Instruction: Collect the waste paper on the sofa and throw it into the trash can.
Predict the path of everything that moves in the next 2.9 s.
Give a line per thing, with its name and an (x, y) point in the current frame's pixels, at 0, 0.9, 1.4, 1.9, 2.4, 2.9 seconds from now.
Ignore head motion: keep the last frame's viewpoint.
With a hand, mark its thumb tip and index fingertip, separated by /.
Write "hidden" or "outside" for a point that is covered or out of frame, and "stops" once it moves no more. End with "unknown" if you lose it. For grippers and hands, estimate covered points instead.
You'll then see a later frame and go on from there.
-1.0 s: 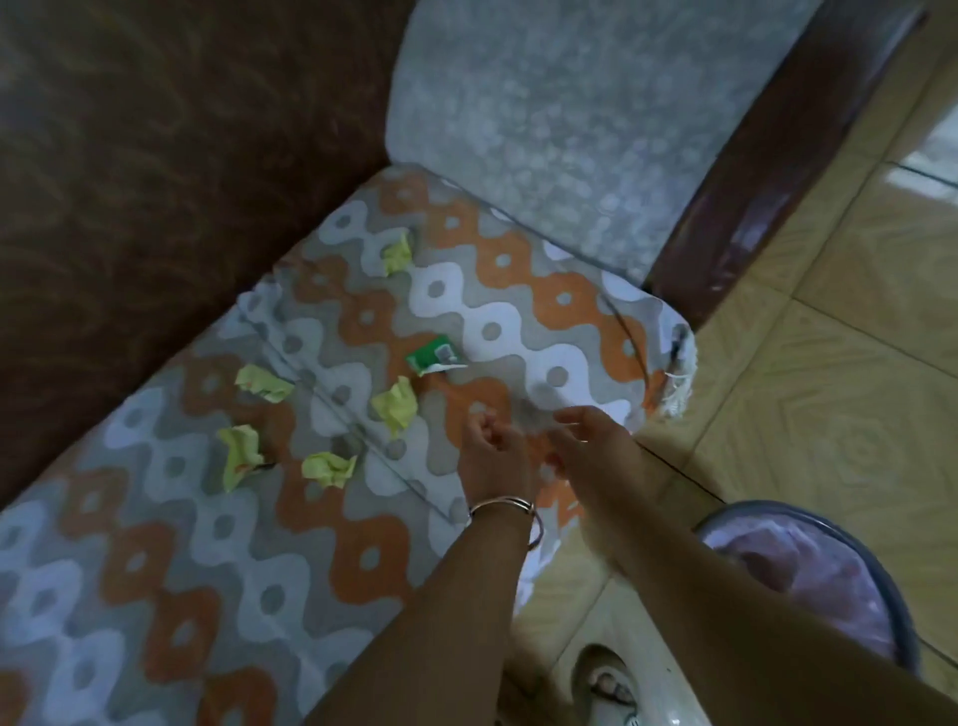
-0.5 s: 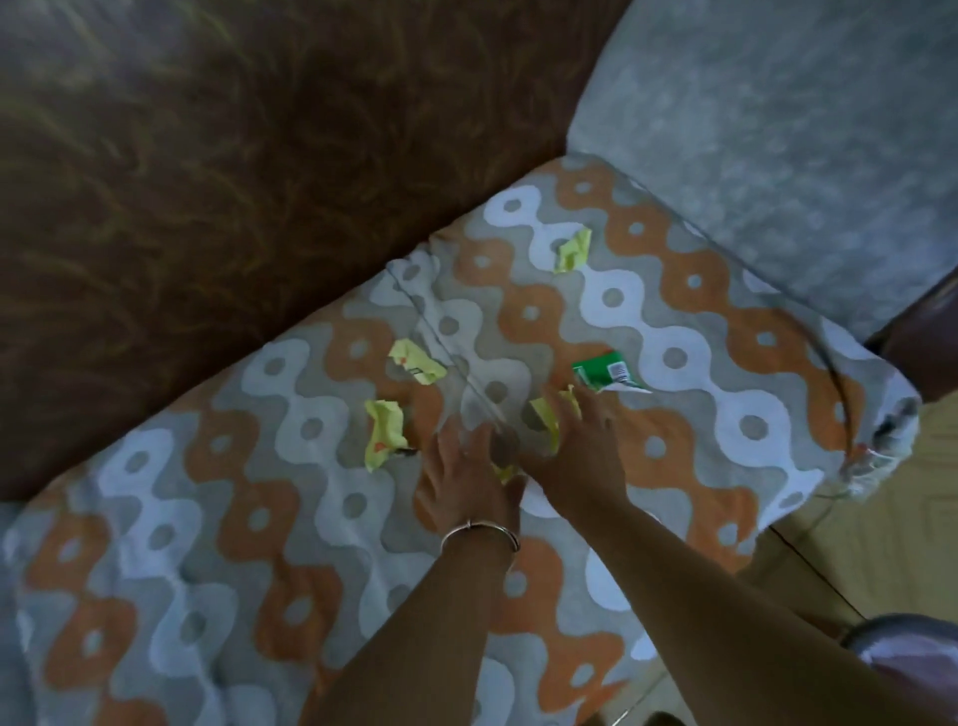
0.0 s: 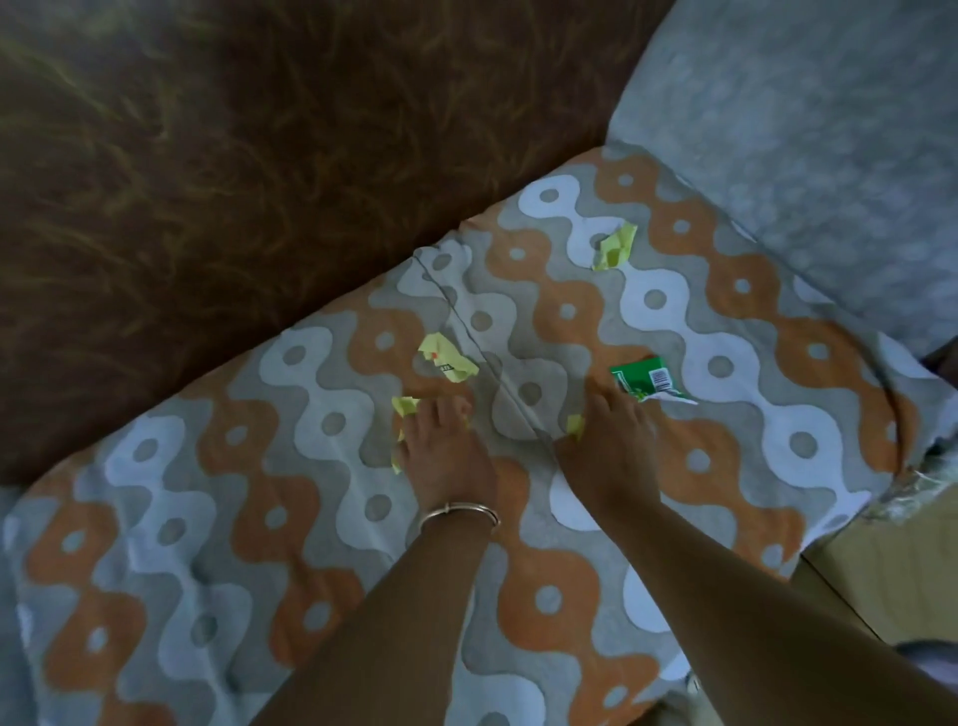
crumpled yellow paper: (448, 356) (447, 342) (417, 342) (448, 368) (554, 426) (841, 603)
crumpled yellow paper: (576, 427) (618, 299) (590, 281) (596, 336) (640, 428) (886, 661)
crumpled yellow paper: (615, 245) (615, 245) (621, 233) (645, 314) (677, 424) outside
left hand: (464, 433)/(462, 409) (480, 353)/(437, 305) (475, 345)/(437, 317) (463, 365)/(441, 356) (588, 404)/(567, 413) (895, 619)/(919, 619)
right hand: (568, 435)/(585, 404) (630, 294)/(617, 247) (607, 265)/(596, 246) (599, 324)/(599, 318) (653, 422)/(652, 412) (927, 635)/(940, 652)

